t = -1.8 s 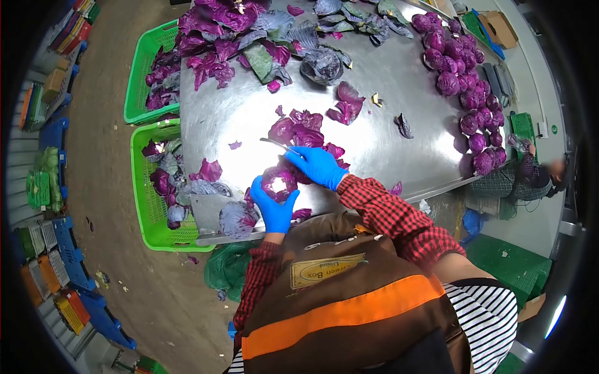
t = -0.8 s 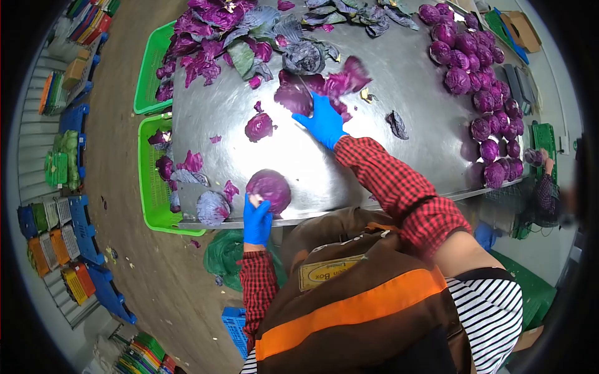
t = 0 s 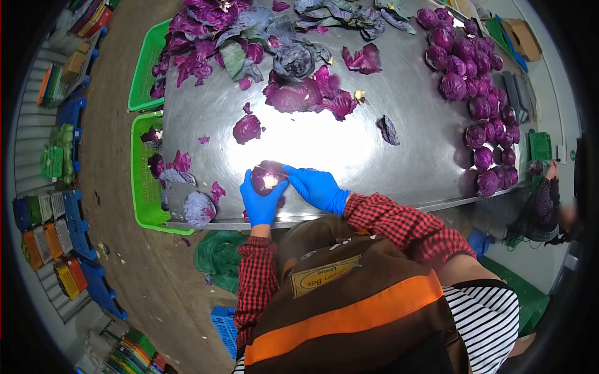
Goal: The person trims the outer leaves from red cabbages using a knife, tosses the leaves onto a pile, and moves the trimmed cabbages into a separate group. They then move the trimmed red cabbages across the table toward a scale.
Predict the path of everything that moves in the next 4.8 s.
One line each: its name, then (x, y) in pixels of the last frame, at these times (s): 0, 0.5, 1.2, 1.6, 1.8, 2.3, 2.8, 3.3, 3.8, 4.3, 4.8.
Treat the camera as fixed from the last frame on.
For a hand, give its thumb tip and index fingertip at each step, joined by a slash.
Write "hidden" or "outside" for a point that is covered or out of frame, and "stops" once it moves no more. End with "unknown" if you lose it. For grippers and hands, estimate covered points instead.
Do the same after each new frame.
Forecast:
curved knife: (283, 174) (282, 176) (278, 156) (305, 130) (273, 159) (271, 169) (257, 168) (263, 149) (282, 130) (272, 159) (288, 154)
red cabbage with pale stem: (269, 178) (271, 177) (271, 178) (269, 185) (261, 176) (259, 174) (256, 174) (259, 166) (269, 177) (265, 180) (252, 177)
left hand: (288, 185)/(255, 168) (286, 184)/(253, 171) (289, 187)/(256, 170) (272, 202)/(258, 164) (267, 194)/(245, 166) (272, 185)/(244, 167) (269, 186)/(246, 172) (267, 174)/(245, 155) (272, 189)/(252, 167) (273, 184)/(260, 184) (265, 182)/(237, 166)
right hand: (292, 181)/(286, 166) (289, 183)/(286, 165) (280, 160)/(282, 152) (289, 149)/(300, 132) (268, 174)/(273, 160) (275, 173)/(274, 158) (263, 174)/(262, 156) (269, 154)/(271, 144) (284, 145)/(288, 136) (273, 173)/(278, 164) (288, 161)/(291, 153)

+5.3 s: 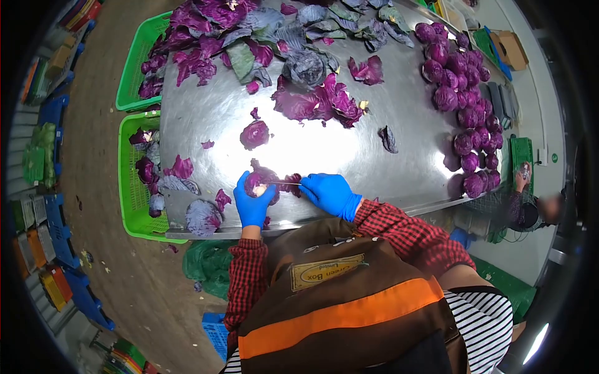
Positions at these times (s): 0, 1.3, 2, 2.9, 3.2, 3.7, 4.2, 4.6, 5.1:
curved knife: (293, 183) (282, 162) (270, 166) (274, 159) (265, 160) (272, 164) (273, 163) (289, 144) (280, 165)
red cabbage with pale stem: (261, 185) (250, 200) (255, 187) (244, 188) (248, 185) (260, 182) (259, 186) (256, 184) (261, 180)
left hand: (273, 186)/(247, 172) (259, 204)/(236, 187) (262, 189)/(239, 171) (217, 187)/(243, 173) (224, 186)/(251, 173) (231, 176)/(254, 167) (233, 177)/(253, 170) (227, 183)/(253, 169) (240, 178)/(255, 164)
right hand: (301, 190)/(305, 189) (281, 171)/(285, 168) (272, 190)/(271, 175) (270, 183)/(270, 166) (266, 187)/(265, 164) (275, 192)/(279, 178) (279, 180)/(284, 177) (282, 167)/(287, 153) (270, 191)/(274, 165)

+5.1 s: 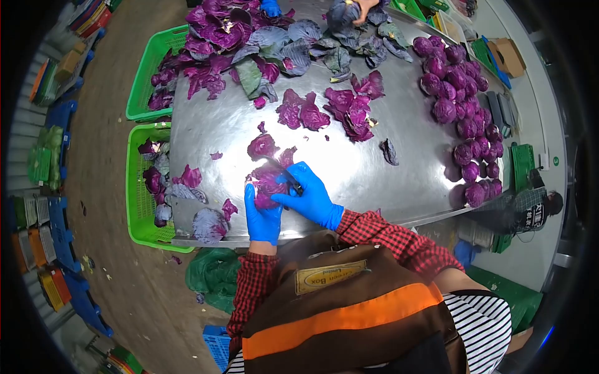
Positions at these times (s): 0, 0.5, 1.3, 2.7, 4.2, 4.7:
curved knife: (285, 174) (293, 157) (284, 169) (285, 162) (311, 181) (424, 197)
red cabbage with pale stem: (268, 188) (271, 189) (268, 189) (265, 184) (277, 186) (421, 174)
left hand: (248, 186)/(262, 174) (248, 185)/(275, 171) (258, 188)/(257, 173) (250, 200)/(254, 175) (281, 190)/(269, 175) (344, 188)/(339, 173)
right hand: (276, 198)/(280, 174) (276, 191)/(280, 183) (282, 198)/(278, 162) (283, 186)/(284, 183) (304, 177)/(299, 193) (436, 183)/(421, 181)

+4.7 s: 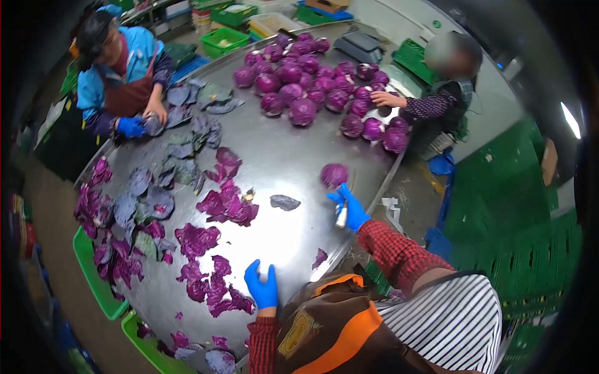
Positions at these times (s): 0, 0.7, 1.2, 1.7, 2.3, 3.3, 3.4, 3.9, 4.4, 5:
curved knife: (342, 208) (260, 261) (207, 291) (232, 274) (264, 251) (254, 250) (260, 251) (326, 207) (333, 220) (333, 220)
red cabbage with pale stem: (334, 176) (395, 139) stops
bunch of purple cabbage leaves: (215, 220) (181, 249) (124, 266) (124, 266) (124, 266) hidden hidden hidden hidden hidden
purple leaf trimmings: (225, 295) (180, 330) hidden hidden hidden hidden hidden hidden hidden hidden
left hand: (271, 269)/(257, 262) (216, 306)/(198, 301) (170, 352)/(163, 353) unknown
right hand: (341, 187)/(328, 198) (196, 243)/(193, 221) (215, 296)/(207, 291) unknown

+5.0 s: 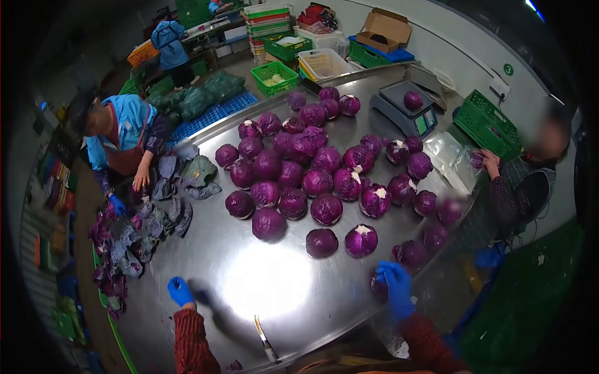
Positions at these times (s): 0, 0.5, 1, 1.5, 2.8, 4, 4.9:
red cabbage: (301, 149) (311, 135) (295, 138) (342, 128) hidden hidden hidden
left hand: (179, 279)/(177, 278) (232, 195)/(224, 194) (250, 196)/(242, 189) (321, 192)/(301, 180) (166, 135)/(141, 142) (167, 144)/(147, 139) (230, 150)/(212, 143)
right hand: (384, 271)/(380, 265) (313, 150)/(321, 125) (298, 159)/(299, 130) (342, 144)/(346, 117) (242, 137)/(245, 117) (243, 138)/(245, 117) (240, 137)/(250, 113)

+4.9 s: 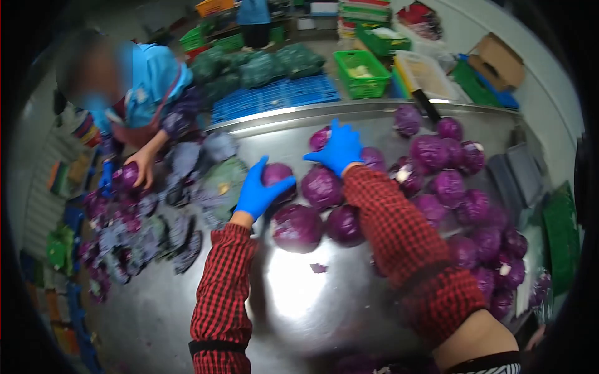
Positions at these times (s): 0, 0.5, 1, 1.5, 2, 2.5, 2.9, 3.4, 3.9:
large red cabbage: (297, 228) (333, 274) (365, 336) (365, 336) (365, 336) (365, 336) (365, 336) (366, 334) (349, 329)
red cabbage: (278, 181) (313, 221) (326, 247) (339, 271) (350, 293) (362, 293) (401, 289) (446, 298) hidden
small red cabbage: (325, 141) (324, 172) (332, 206) (333, 202) (341, 233) (496, 233) (504, 232) hidden hidden
red cabbage: (322, 187) (346, 212) (368, 248) (368, 248) hidden hidden hidden hidden hidden
red cabbage: (345, 224) (368, 250) hidden hidden hidden hidden hidden hidden hidden
red cabbage: (371, 161) (371, 161) (371, 161) (371, 161) (371, 161) (371, 161) (371, 161) (371, 161) (403, 208)
left hand: (287, 180)/(260, 153) (334, 230)/(300, 203) (157, 218)/(106, 208) (208, 219)/(180, 201) (336, 280)/(324, 263) (382, 303)/(343, 275) (417, 300)/(385, 274) (379, 331)/(362, 309) (367, 344)/(356, 317)
right hand: (310, 157)/(338, 119) (321, 195)/(324, 149) (332, 230)/(327, 180) (332, 226)/(330, 180) (341, 258)/(339, 208) (481, 251)/(519, 215) (499, 239)/(520, 220) (431, 241)/(444, 207) (393, 239)/(416, 179)

